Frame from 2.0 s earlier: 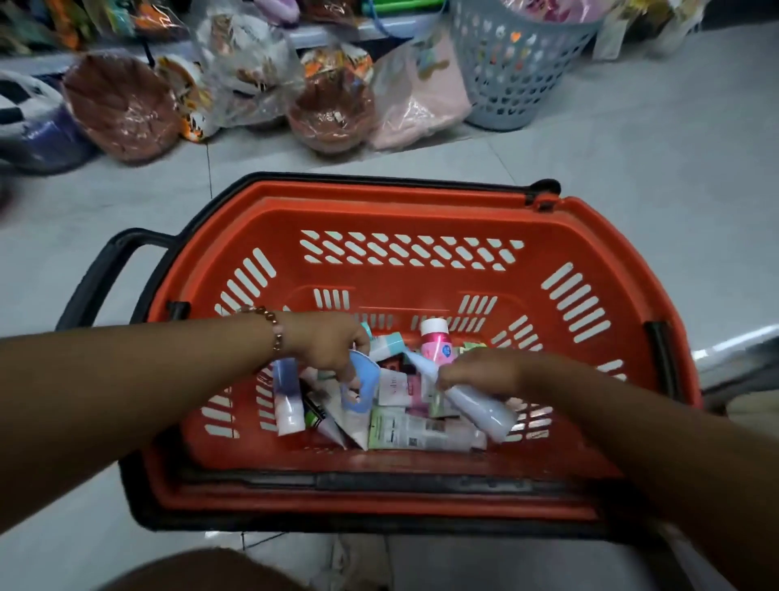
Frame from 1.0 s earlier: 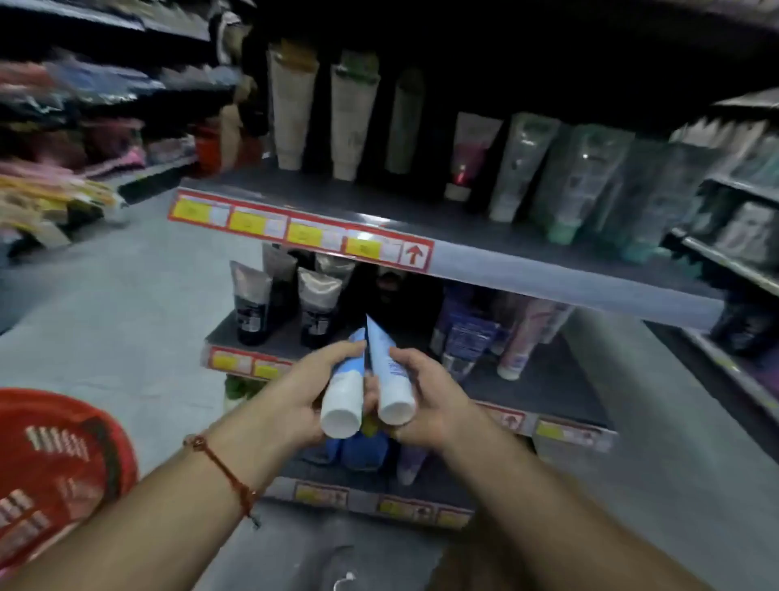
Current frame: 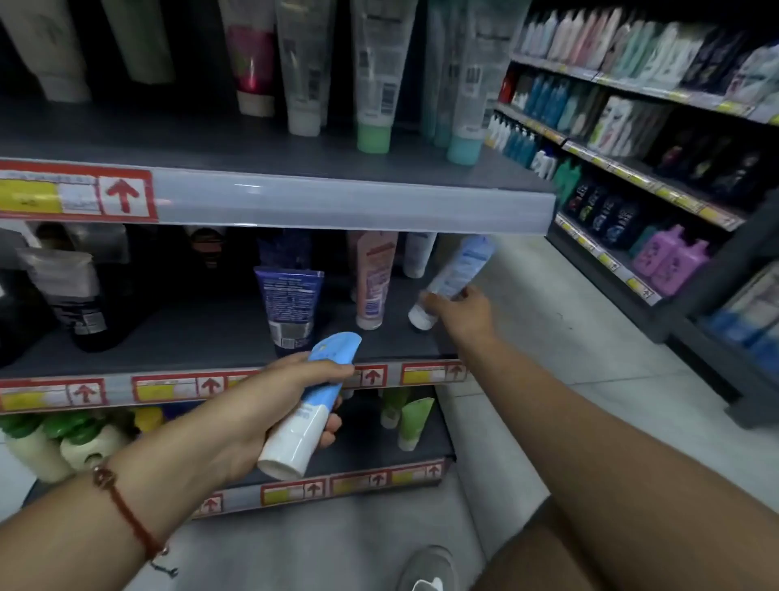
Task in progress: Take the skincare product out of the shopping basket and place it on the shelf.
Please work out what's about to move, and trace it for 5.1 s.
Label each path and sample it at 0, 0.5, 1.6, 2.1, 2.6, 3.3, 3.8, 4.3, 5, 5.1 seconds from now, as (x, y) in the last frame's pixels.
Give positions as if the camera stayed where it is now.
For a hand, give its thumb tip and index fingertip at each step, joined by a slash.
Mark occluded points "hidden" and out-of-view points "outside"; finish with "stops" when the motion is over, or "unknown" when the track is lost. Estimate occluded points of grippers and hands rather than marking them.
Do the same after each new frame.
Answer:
blue and white cartoon tube: (310, 405) (354, 380) (327, 480) (344, 444) (343, 403) (331, 408) stops
pale blue tube: (452, 281) (428, 262) (409, 268) stops
left hand: (356, 370)/(348, 366) (390, 348)/(376, 336) (348, 441)/(346, 460) (269, 545)/(267, 503) (261, 521)/(264, 487) (193, 523)/(178, 520) outside outside outside outside
right hand: (421, 295)/(436, 288) (408, 289)/(430, 282) (334, 496)/(320, 499) (338, 482)/(353, 451) (331, 408)/(355, 400) (293, 455)/(310, 449) outside outside outside outside

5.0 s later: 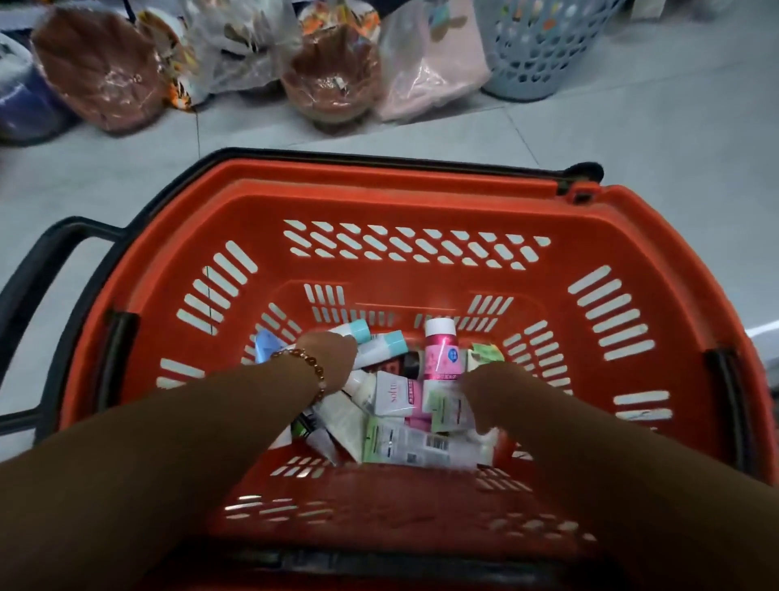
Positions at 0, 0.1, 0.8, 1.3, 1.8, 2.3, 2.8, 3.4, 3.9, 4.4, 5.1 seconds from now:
white tube with teal cap: (375, 351) (376, 347) (651, 501) hidden hidden hidden hidden hidden hidden hidden hidden
white tube with green top: (458, 413) (454, 410) outside hidden hidden hidden hidden hidden hidden hidden hidden
left hand: (343, 367)/(344, 349) (346, 362)/(345, 346) (714, 455)/(707, 460) unknown
right hand: (480, 435)/(472, 394) (481, 435)/(468, 393) outside unknown

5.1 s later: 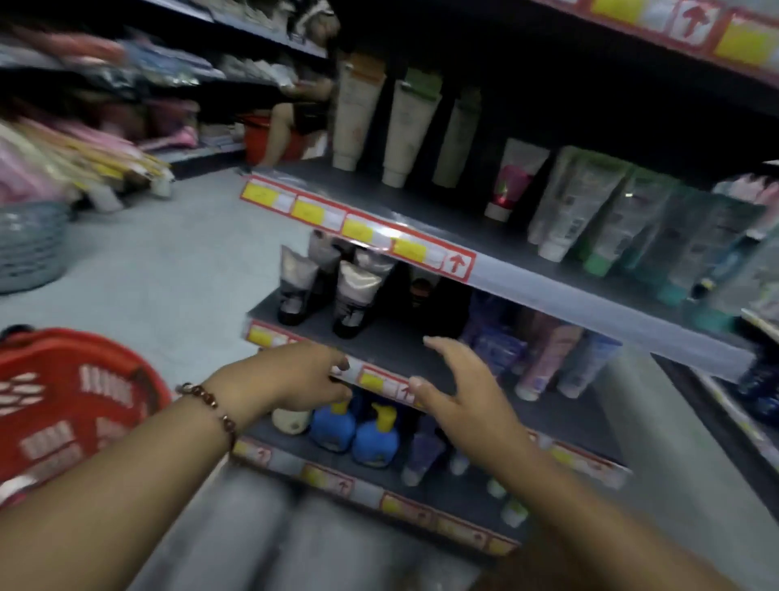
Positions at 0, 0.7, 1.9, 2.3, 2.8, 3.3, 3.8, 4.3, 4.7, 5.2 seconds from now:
pink tube with white cap: hidden outside (50, 455) (219, 365) (375, 430) (475, 427) (516, 425) (521, 296) (510, 175) (514, 188)
pink tube with white cap: hidden outside outside (40, 374) (310, 401) (435, 386) (492, 424) (472, 321) (429, 275) (442, 266)
left hand: (351, 395)/(349, 373) outside outside (39, 314)/(62, 334) (315, 371)/(330, 380) (450, 359)/(455, 384) (489, 362)/(519, 407) (469, 272)/(480, 317) (429, 232)/(449, 269) (448, 232)/(459, 265)
right hand: (411, 379)/(421, 341) (4, 496)/(27, 473) (65, 459)/(55, 472) (236, 388)/(211, 374) (360, 380)/(350, 404) (470, 390)/(444, 393) (520, 378)/(482, 385) (537, 278)/(513, 268) (509, 155)/(509, 160) (511, 175)/(513, 180)

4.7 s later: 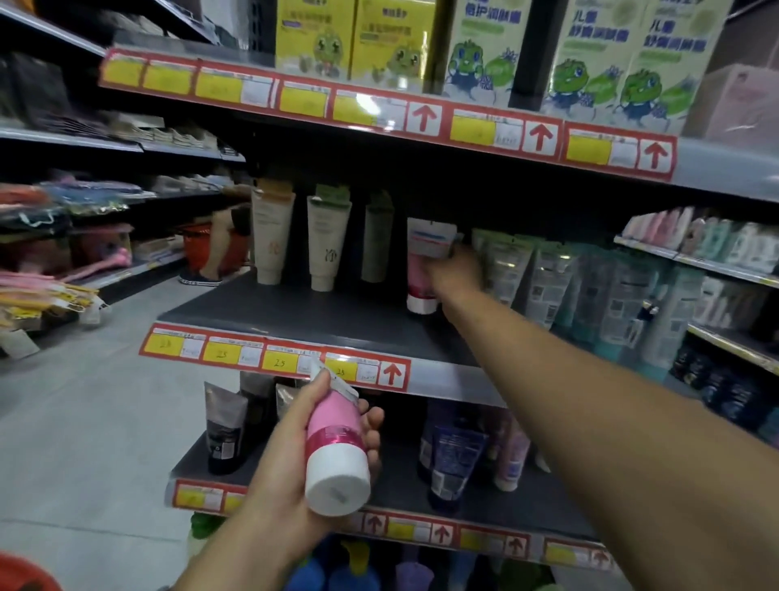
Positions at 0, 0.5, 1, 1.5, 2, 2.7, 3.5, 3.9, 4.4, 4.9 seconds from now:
pink tube with white cap: (335, 441) (353, 427) (362, 435) (413, 343) (447, 286) stops
white tube with green top: outside outside outside outside outside outside outside outside outside (122, 541)
left hand: (339, 368)/(375, 394) (360, 365)/(386, 385) (369, 377)/(393, 407) (369, 382)/(384, 376) (321, 450)/(324, 420) outside outside outside outside outside
right hand: (417, 253)/(420, 255) (427, 266)/(431, 268) (376, 397)/(386, 369) (401, 394)/(407, 366) (418, 319)/(448, 299) outside/(139, 513) outside outside outside (127, 535)/(106, 549)

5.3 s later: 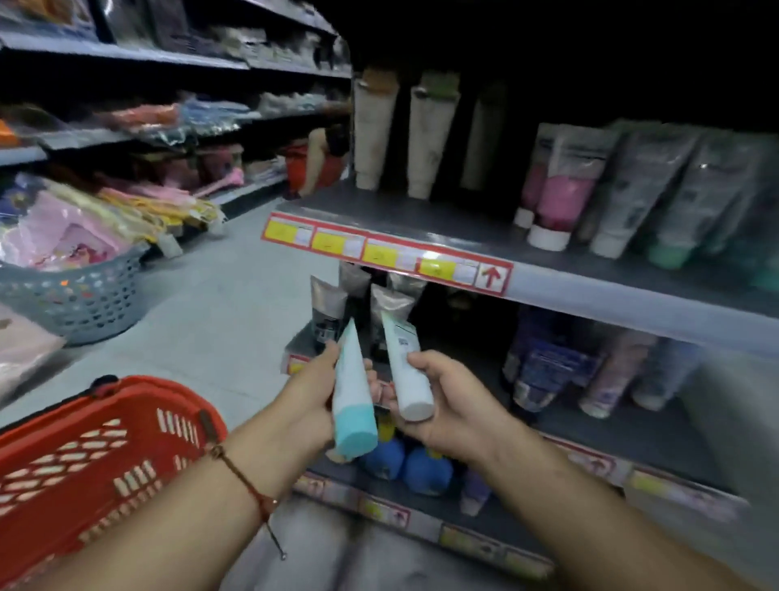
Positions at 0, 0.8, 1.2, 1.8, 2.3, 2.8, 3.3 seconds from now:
white tube with teal cap: (353, 390) (480, 352) (474, 350) (524, 373) (657, 441) outside outside
white tube with green top: (405, 363) (662, 265) (654, 201) stops
left hand: (338, 336)/(368, 363) (485, 277)/(530, 306) (484, 278)/(521, 306) (569, 315)/(570, 330) (699, 406)/(687, 411) (637, 422)/(637, 422) (584, 418)/(584, 418)
right hand: (398, 364)/(378, 364) (658, 305)/(640, 272) (623, 229)/(651, 210) (540, 384)/(528, 370) (658, 497)/(647, 477) outside outside

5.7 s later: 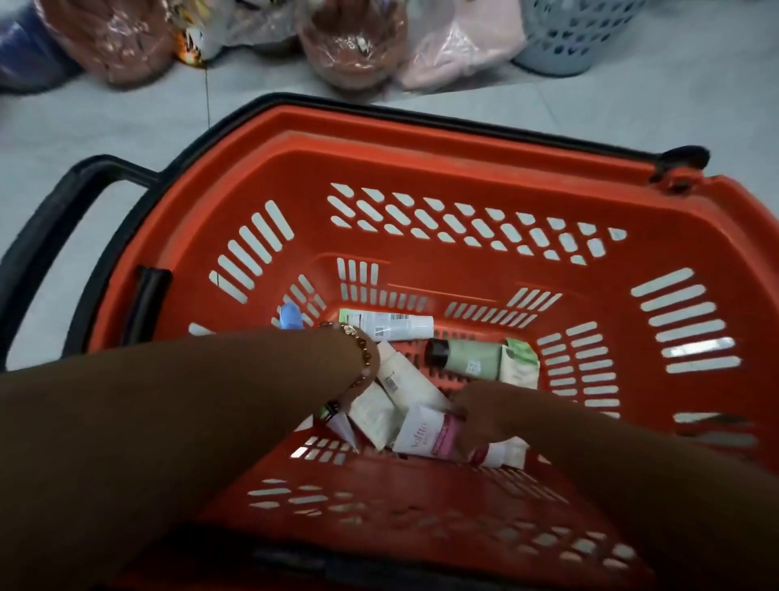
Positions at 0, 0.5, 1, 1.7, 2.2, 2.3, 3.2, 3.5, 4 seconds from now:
pink tube with white cap: (446, 439) outside hidden hidden hidden hidden hidden hidden hidden
right hand: (451, 456)/(463, 432) (724, 370)/(633, 395) unknown

